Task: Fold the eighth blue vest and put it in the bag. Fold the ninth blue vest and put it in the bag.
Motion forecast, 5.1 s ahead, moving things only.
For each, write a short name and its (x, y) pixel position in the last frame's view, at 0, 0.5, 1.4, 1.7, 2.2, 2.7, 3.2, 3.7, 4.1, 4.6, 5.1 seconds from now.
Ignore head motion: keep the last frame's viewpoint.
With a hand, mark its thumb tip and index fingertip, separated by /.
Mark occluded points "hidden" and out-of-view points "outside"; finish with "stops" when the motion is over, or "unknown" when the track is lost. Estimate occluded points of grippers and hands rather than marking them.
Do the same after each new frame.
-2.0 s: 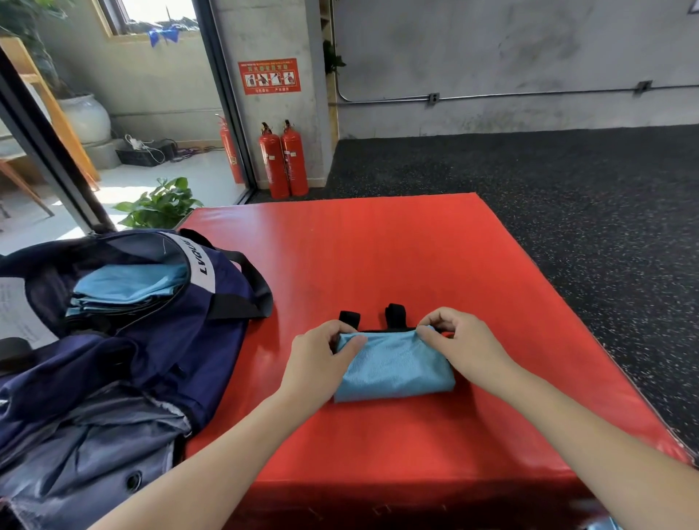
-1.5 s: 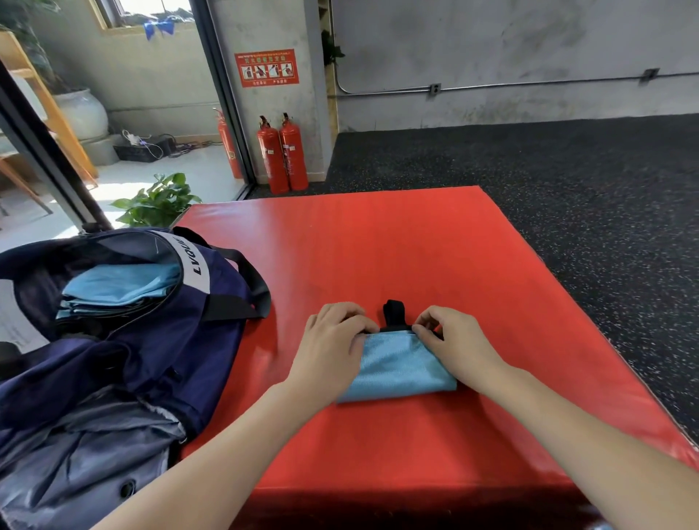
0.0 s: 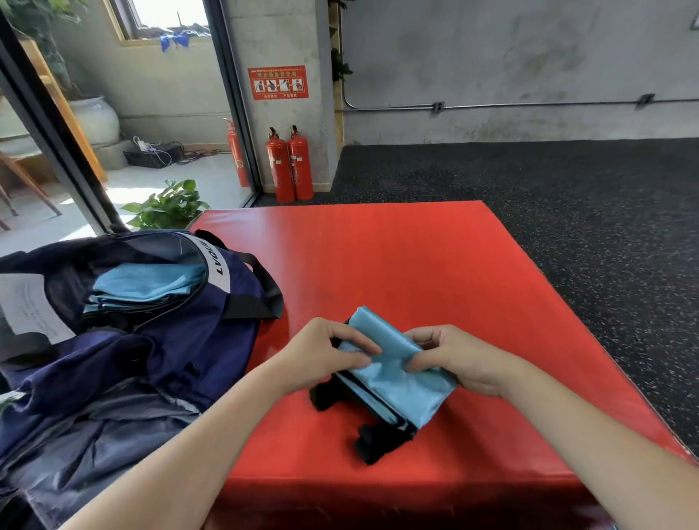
light blue vest with black trim: (395, 377) (337, 343) (145, 273) (164, 271) (180, 266) (137, 266) (137, 266) hidden hidden hidden hidden
left hand: (370, 363)/(380, 353) (300, 353)/(305, 338) (28, 279)/(28, 267) (86, 264)/(90, 251) (98, 248)/(106, 249) (152, 258)/(160, 251) (501, 323)/(504, 300) outside outside outside outside/(666, 528)
right hand: (408, 371)/(388, 355) (371, 351)/(383, 327) (125, 276)/(138, 265) (145, 266)/(158, 266) (164, 255)/(177, 240) (190, 274)/(187, 262) (540, 333)/(531, 318) outside outside outside outside

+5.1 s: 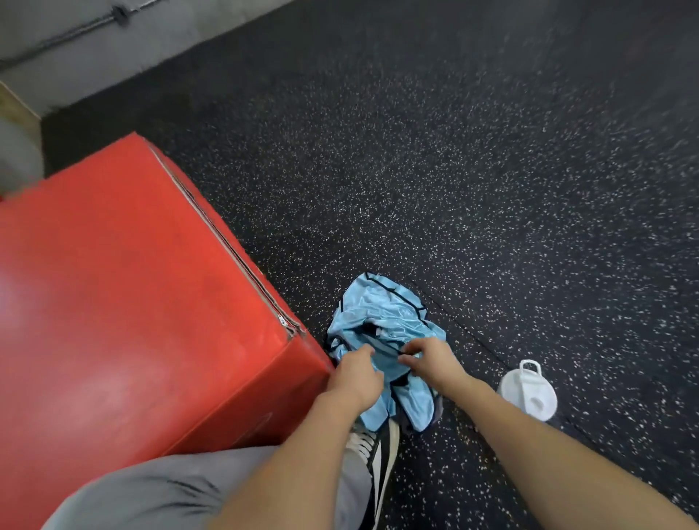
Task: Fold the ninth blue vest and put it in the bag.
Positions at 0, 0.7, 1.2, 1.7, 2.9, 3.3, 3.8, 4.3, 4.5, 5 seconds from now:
light blue vest with black trim: (387, 352) (363, 395) hidden hidden outside hidden hidden outside outside outside
left hand: (378, 368)/(372, 350) (279, 216)/(276, 149) unknown
right hand: (403, 359)/(406, 361) (271, 148)/(271, 165) unknown

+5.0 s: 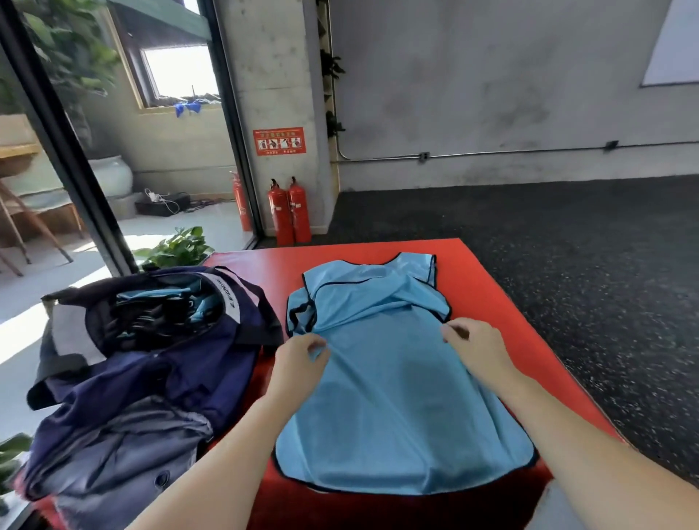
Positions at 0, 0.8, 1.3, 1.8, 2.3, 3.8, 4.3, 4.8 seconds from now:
left hand: (326, 350)/(327, 345) (317, 302)/(314, 293) (301, 339)/(301, 314) (300, 354)/(305, 337) (339, 342)/(334, 326) (265, 432)/(287, 443) (262, 464)/(299, 454) (299, 499)/(303, 460)
right hand: (444, 329)/(440, 341) (434, 289)/(435, 290) (450, 292)/(450, 327) (435, 324)/(443, 336) (410, 343)/(418, 339) (517, 412)/(503, 420) (502, 501)/(500, 465) (505, 470)/(507, 465)

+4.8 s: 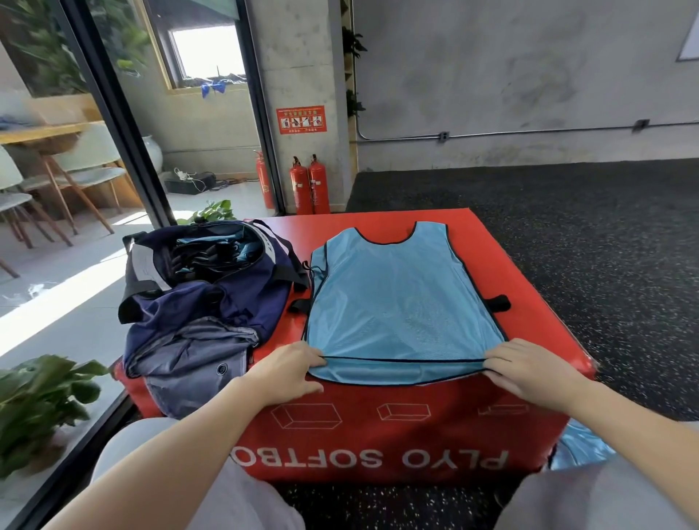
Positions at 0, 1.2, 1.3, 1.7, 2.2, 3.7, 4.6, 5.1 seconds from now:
light blue vest with black trim: (395, 306) (420, 144) (423, 123) (414, 118) (401, 203) (396, 118) (415, 316) (412, 305)
left hand: (324, 384)/(326, 361) outside outside outside (273, 93)/(267, 90) (306, 119)/(310, 115) (321, 302)/(313, 314) (326, 272)/(331, 271)
right hand: (484, 367)/(489, 370) outside outside outside (532, 67)/(543, 66) (491, 98)/(493, 95) (515, 312)/(517, 310) (486, 270)/(483, 264)

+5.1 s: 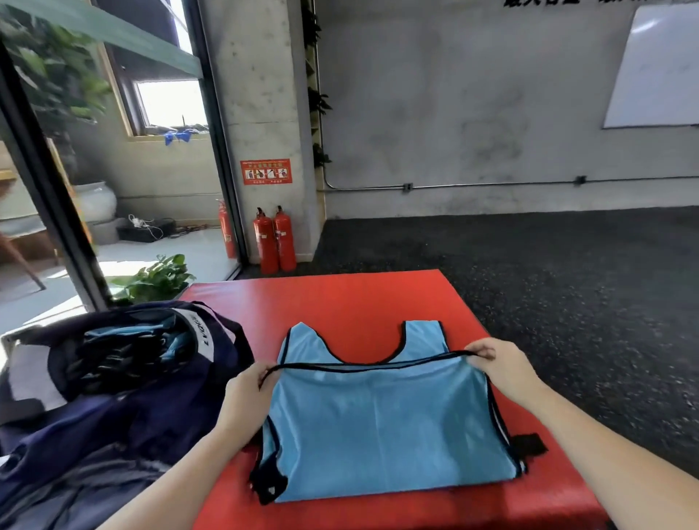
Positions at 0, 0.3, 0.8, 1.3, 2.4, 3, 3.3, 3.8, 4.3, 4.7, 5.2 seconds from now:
light blue vest with black trim: (384, 415) (383, 421) (403, 444) (396, 450) (371, 419) (377, 424) (389, 427) (403, 438) (406, 435) (398, 407) (395, 415)
left hand: (277, 373)/(284, 373) (283, 389)/(284, 380) (299, 408)/(305, 404) (298, 375)/(295, 364) (304, 333)/(308, 314) (297, 345)/(298, 327) (306, 351)/(312, 338) (325, 397)/(321, 381) (303, 380)/(305, 378) (299, 335)/(301, 331) (299, 359)/(299, 364)
right hand: (467, 363)/(463, 355) (453, 375)/(455, 373) (473, 389)/(477, 391) (369, 373)/(375, 372) (332, 303)/(319, 319) (321, 336)/(327, 330) (344, 347)/(348, 337) (444, 394)/(444, 384) (474, 368)/(474, 370) (464, 334)/(461, 331) (456, 352)/(456, 353)

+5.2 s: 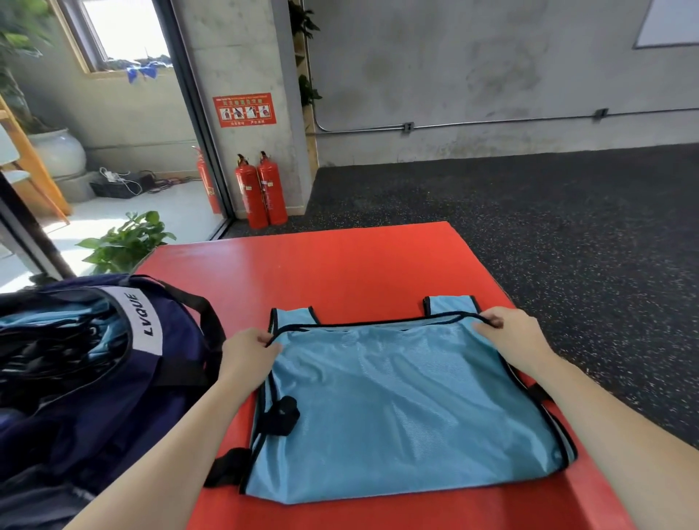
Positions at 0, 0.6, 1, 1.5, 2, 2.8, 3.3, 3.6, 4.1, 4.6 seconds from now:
light blue vest with black trim: (400, 407) (384, 382) (386, 396) (385, 395) (383, 398) (369, 403) (369, 403) (369, 403) (369, 403) (376, 407)
left hand: (278, 341)/(278, 347) (280, 328)/(272, 322) (273, 339)/(272, 343) (264, 312)/(261, 322) (267, 331)/(269, 328) (363, 399)/(360, 370) (277, 397)/(259, 366) (312, 390)/(303, 376) (501, 415)/(483, 387) (500, 417)/(486, 382)
right hand: (474, 325)/(475, 327) (458, 309)/(467, 317) (468, 326)/(483, 339) (478, 290)/(496, 311) (468, 304)/(471, 313) (373, 404)/(383, 380) (419, 418)/(428, 370) (468, 413)/(467, 392) (529, 436)/(528, 405) (527, 462)/(529, 429)

